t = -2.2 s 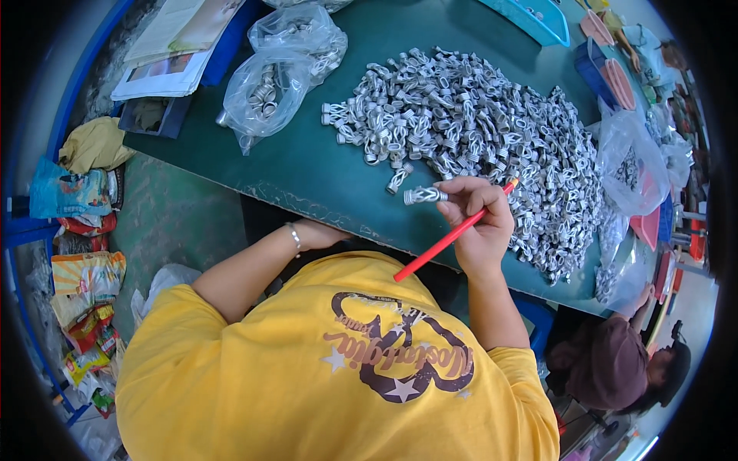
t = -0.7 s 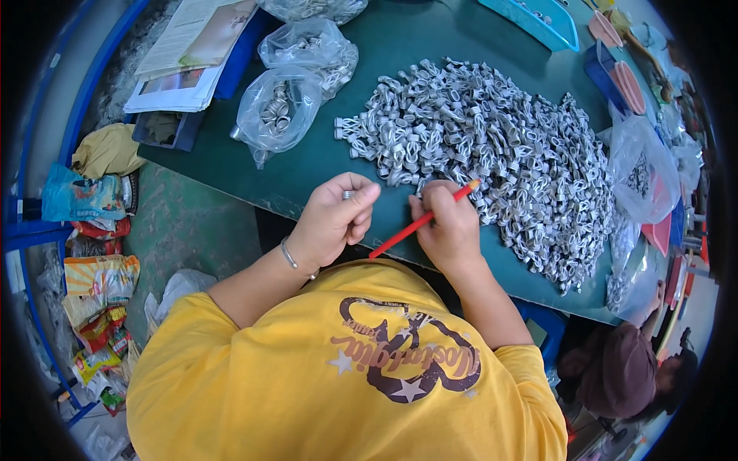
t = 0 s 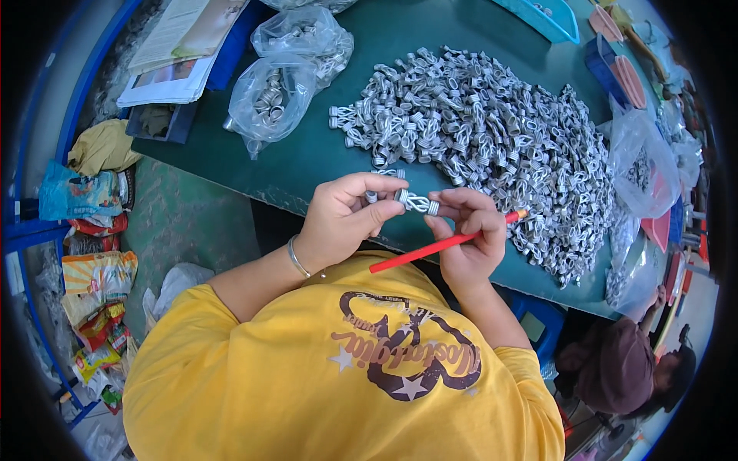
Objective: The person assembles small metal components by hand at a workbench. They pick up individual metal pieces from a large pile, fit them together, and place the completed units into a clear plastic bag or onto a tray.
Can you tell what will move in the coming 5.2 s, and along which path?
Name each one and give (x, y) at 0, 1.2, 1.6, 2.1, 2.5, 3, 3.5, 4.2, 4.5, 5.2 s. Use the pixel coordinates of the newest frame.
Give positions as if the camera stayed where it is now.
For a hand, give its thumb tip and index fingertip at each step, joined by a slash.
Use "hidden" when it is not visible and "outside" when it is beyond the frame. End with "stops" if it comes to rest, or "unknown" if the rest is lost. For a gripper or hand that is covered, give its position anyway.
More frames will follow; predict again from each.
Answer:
red pencil: (447, 242) (444, 237) (443, 243) (429, 200) (440, 232) (438, 240) (443, 234) (449, 239) (448, 239) (375, 163)
silver twisted cage metal piece: (371, 197) (363, 203) (362, 197) (343, 187) (353, 198) (353, 197) (356, 196) hidden hidden hidden
silver twisted cage metal piece: (416, 203) (404, 205) (411, 201) (348, 185) (363, 197) (364, 197) (367, 196) hidden hidden hidden
silver twisted cage metal piece: hidden hidden hidden (402, 168) (404, 197) (401, 201) (413, 196) (309, 155) stops
left hand: (396, 207)/(403, 191) (393, 215)/(391, 194) (393, 206)/(397, 185) (374, 185)/(377, 174) (390, 209)/(387, 188) (388, 206)/(393, 193) (389, 199)/(392, 183) (355, 214)/(363, 214) (396, 192)/(403, 188) (331, 256)/(334, 246)
right hand: (429, 218)/(462, 225) (429, 204)/(450, 206) (422, 216)/(454, 225) (415, 172)/(436, 180) (421, 205)/(446, 209) (421, 204)/(440, 208) (423, 208)/(447, 217) (445, 210)/(455, 222) (447, 209)/(455, 220) (373, 152)/(370, 137)

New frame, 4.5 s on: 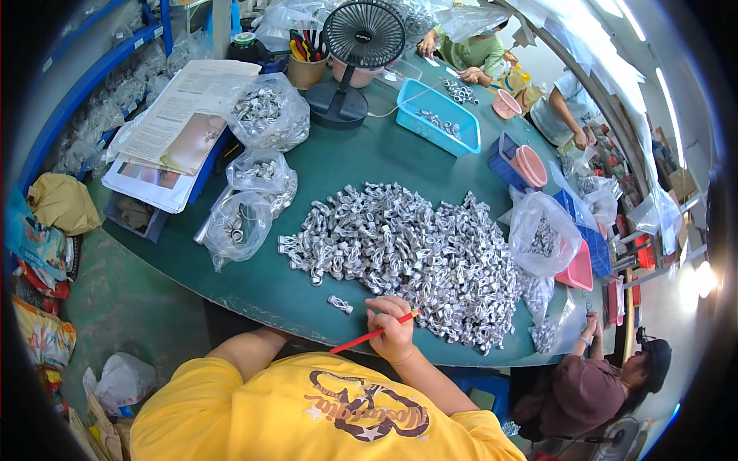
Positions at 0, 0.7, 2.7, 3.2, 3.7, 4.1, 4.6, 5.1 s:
red pencil: (375, 333) (313, 280) (393, 281) (400, 333) (393, 346) (376, 328) (361, 327) (352, 328)
silver twisted cage metal piece: hidden hidden hidden (380, 305) (365, 315) (357, 305) (343, 301) (340, 304)
left hand: (328, 303)/(333, 298) (281, 353)/(282, 346) (333, 308)/(331, 270) (339, 299)/(340, 283) (349, 322)/(351, 307) (342, 323)/(347, 298) (334, 325)/(344, 298) (332, 321)/(340, 297)
right hand: (371, 311)/(378, 318) (311, 270)/(309, 259) (385, 266)/(394, 264) (390, 312)/(405, 318) (374, 327)/(392, 324) (370, 313)/(377, 313) (350, 315)/(358, 309) (346, 320)/(347, 310)

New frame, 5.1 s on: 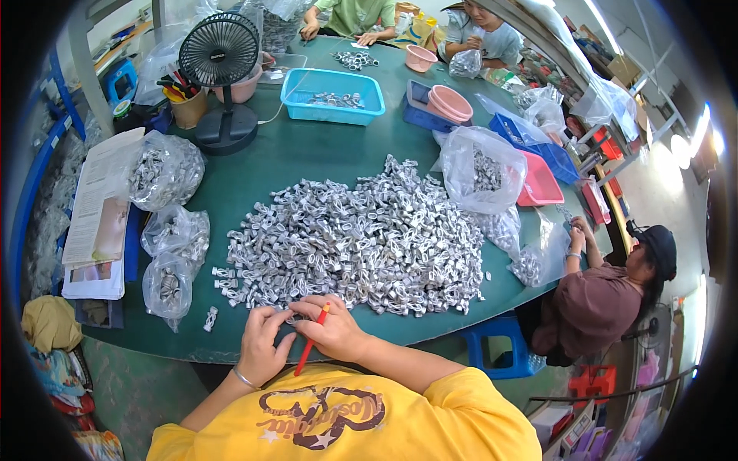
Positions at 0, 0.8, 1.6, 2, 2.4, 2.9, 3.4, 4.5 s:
red pencil: (311, 339) (313, 340) (316, 336) (324, 333) (317, 336) (318, 335) (322, 334) (433, 155)
right hand: (304, 333)/(299, 324) (306, 333)/(304, 328) (305, 326)/(301, 317) (306, 324)/(310, 294) (304, 324)/(303, 309) (306, 320)/(306, 309) (309, 317)/(310, 305) (408, 154)/(412, 177)

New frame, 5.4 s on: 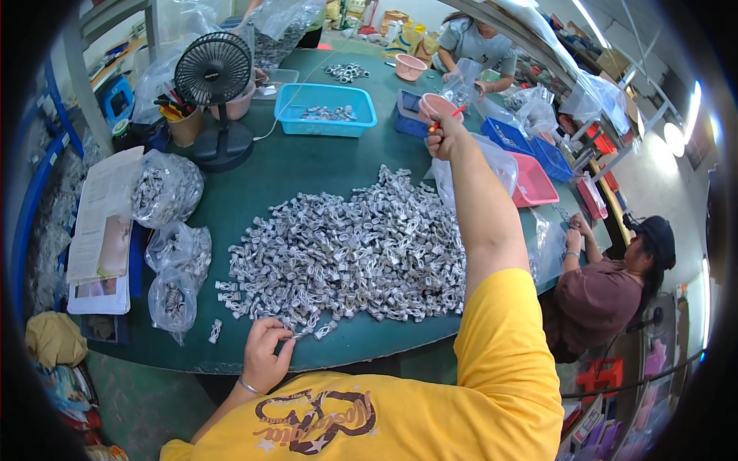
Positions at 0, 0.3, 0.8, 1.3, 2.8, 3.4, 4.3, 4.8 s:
red pencil: (447, 118) (489, 128) (395, 205) (386, 195) (552, 156) (551, 158) hidden hidden
left hand: (293, 342)/(289, 337) (307, 334)/(303, 330) (304, 327)/(298, 326) (303, 329)/(298, 324) (284, 340)/(278, 338) (289, 341)/(282, 335) stops
right hand: (430, 114)/(435, 123) (462, 117)/(458, 120) (375, 192)/(383, 188) (372, 190)/(381, 186) (554, 153)/(549, 158) (553, 150)/(549, 151) (692, 297)/(681, 264) unknown

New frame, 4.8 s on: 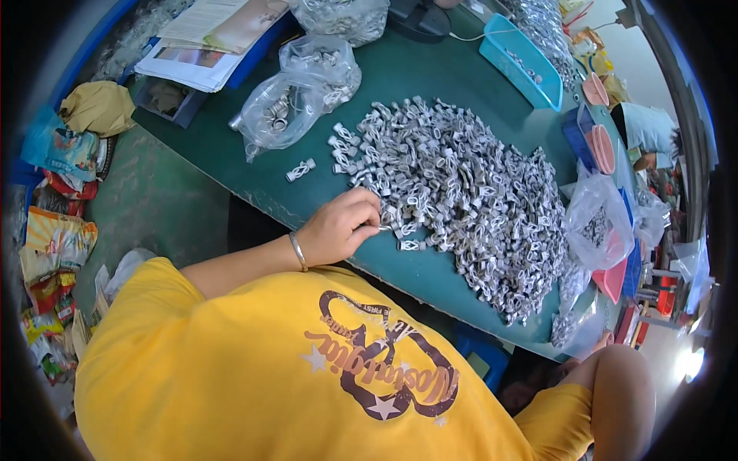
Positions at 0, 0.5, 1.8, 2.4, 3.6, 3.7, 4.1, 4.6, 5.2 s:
red pencil: hidden (554, 448) (411, 210) (641, 216) (572, 178) (568, 177) (581, 185) (565, 184) (544, 182)

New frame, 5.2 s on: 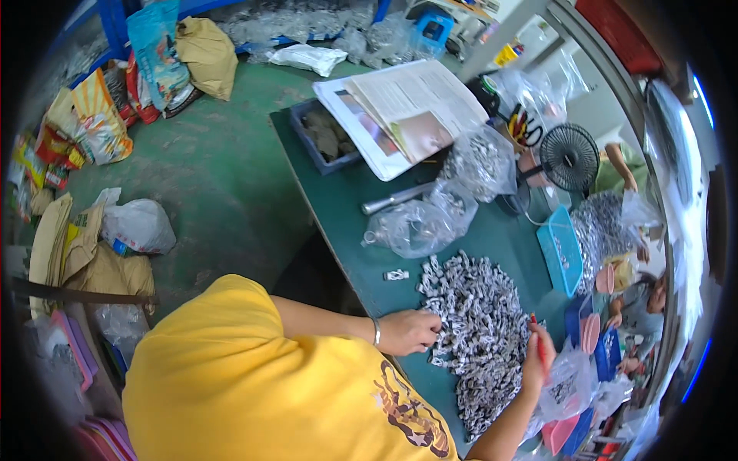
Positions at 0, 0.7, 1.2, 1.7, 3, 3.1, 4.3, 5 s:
red pencil: (540, 346) (500, 340) (456, 344) (438, 373) (484, 357) (484, 359) (466, 385) (460, 390)
left hand: (424, 350)/(424, 344) (413, 363)/(454, 328) (403, 360)/(448, 307) (409, 355)/(446, 302) (426, 335)/(462, 308) (426, 334)/(462, 308) (445, 344)/(457, 338) (438, 350)/(446, 341)
right hand: (538, 333)/(538, 324) (499, 320)/(501, 316) (458, 329)/(465, 322) (437, 355)/(443, 349) (493, 341)/(501, 343) (491, 343)/(499, 345) (460, 362)/(470, 363) (447, 365)/(469, 372)

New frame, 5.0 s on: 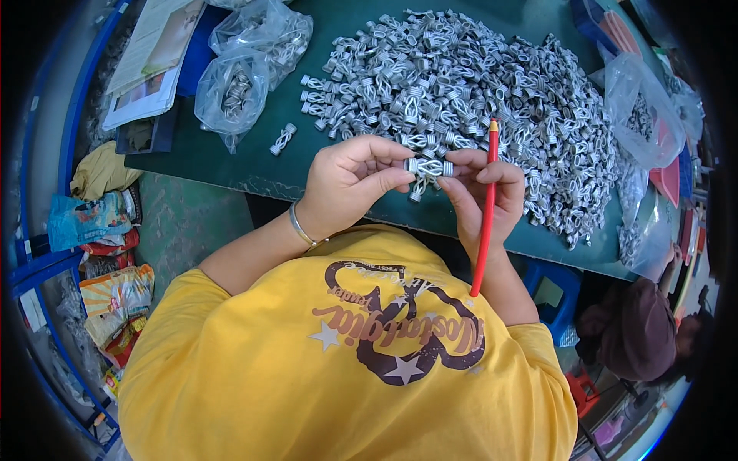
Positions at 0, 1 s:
red pencil: (487, 207) (484, 161)
silver twisted cage metal piece: (429, 167) (364, 153)
left hand: (403, 176)/(407, 155) (390, 155)/(397, 151)
right hand: (441, 183)/(479, 173) (462, 117)/(478, 120)

